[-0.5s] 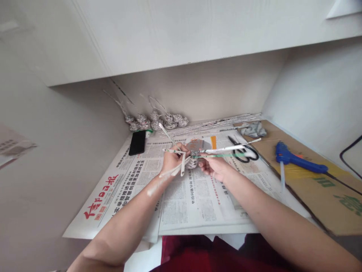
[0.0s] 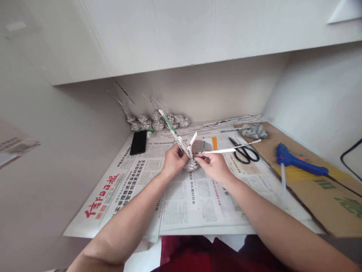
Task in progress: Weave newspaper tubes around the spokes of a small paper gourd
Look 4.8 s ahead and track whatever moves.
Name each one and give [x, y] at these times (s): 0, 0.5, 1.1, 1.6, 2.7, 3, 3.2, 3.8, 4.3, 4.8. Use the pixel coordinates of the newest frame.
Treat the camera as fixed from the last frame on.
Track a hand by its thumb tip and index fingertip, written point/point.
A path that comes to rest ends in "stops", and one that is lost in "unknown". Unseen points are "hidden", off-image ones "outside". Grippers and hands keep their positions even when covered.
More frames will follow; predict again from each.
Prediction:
left hand: [190, 154]/[188, 153] [192, 155]/[189, 152] [194, 155]/[189, 151] [195, 158]/[193, 151] [197, 163]/[197, 161] [197, 163]/[195, 152] [197, 161]/[195, 154] [194, 160]/[195, 156] [192, 164]/[195, 155] [194, 159]/[193, 157]
right hand: [195, 158]/[194, 157] [197, 154]/[194, 153] [194, 161]/[191, 159] [198, 154]/[199, 155] [198, 155]/[201, 155] [197, 156]/[196, 153] [197, 156]/[195, 149] [195, 157]/[198, 156] [196, 158]/[196, 158] [195, 158]/[196, 160]

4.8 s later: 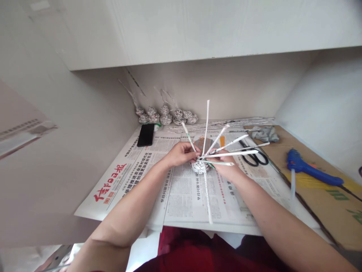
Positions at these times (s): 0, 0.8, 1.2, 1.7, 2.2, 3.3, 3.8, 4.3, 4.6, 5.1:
left hand: [203, 156]/[202, 154] [204, 157]/[200, 155] [205, 159]/[200, 156] [204, 155]/[198, 154] [202, 155]/[198, 155] [204, 154]/[197, 154] [205, 156]/[202, 157] [196, 149]/[196, 150] [194, 148]/[195, 149] [197, 151]/[199, 152]
right hand: [204, 156]/[204, 157] [203, 155]/[206, 158] [204, 155]/[206, 159] [204, 156]/[207, 159] [205, 156]/[206, 156] [203, 159]/[205, 158] [206, 157]/[212, 160] [209, 153]/[207, 161] [226, 140]/[211, 140] [204, 153]/[205, 153]

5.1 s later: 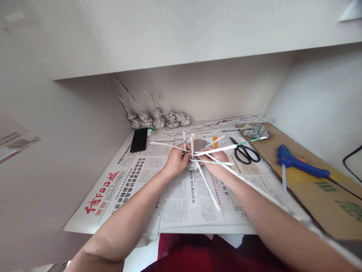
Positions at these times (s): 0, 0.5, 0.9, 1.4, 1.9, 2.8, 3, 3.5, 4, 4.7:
left hand: [190, 154]/[192, 154] [195, 156]/[198, 160] [195, 157]/[197, 160] [193, 159]/[197, 155] [192, 158]/[193, 158] [192, 158]/[194, 160] [190, 159]/[195, 158] [190, 156]/[193, 154] [193, 158]/[196, 158] [194, 157]/[196, 157]
right hand: [197, 154]/[198, 154] [198, 153]/[201, 156] [199, 151]/[202, 155] [198, 161]/[197, 149] [195, 164]/[196, 154] [198, 155]/[200, 158] [198, 156]/[199, 156] [198, 158]/[198, 156] [202, 155]/[201, 156] [201, 152]/[202, 154]

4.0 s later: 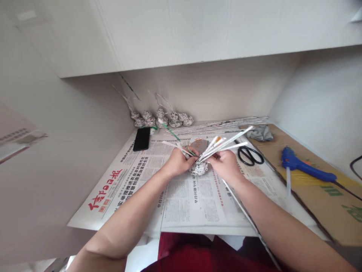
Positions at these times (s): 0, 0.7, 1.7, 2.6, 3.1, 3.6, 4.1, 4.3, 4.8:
left hand: [196, 158]/[199, 158] [197, 157]/[199, 157] [199, 157]/[198, 152] [196, 169]/[203, 153] [202, 160]/[200, 154] [202, 162]/[197, 157] [201, 156]/[194, 154] [202, 158]/[197, 154] [202, 161]/[198, 157]

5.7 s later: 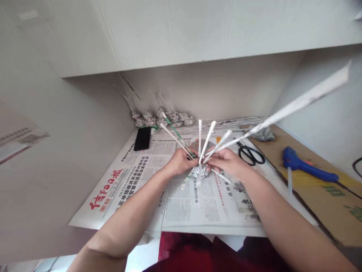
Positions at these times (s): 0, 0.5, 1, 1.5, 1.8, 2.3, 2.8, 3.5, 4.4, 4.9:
right hand: [206, 160]/[205, 158] [199, 163]/[198, 158] [202, 157]/[202, 154] [204, 150]/[207, 156] [204, 149]/[207, 154] [202, 153]/[203, 152] [203, 163]/[201, 153] [207, 162]/[203, 157] [202, 156]/[203, 157] [206, 158]/[206, 161]

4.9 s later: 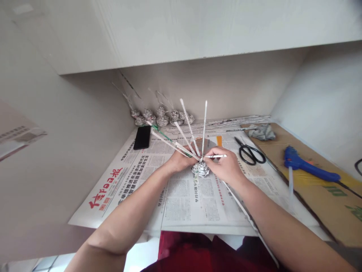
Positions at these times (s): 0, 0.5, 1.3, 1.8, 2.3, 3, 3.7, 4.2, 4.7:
right hand: [206, 158]/[206, 161] [199, 161]/[201, 162] [201, 167]/[197, 161] [207, 155]/[203, 152] [206, 156]/[205, 154] [206, 154]/[205, 154] [202, 157]/[202, 155] [202, 163]/[199, 156] [206, 164]/[204, 157]

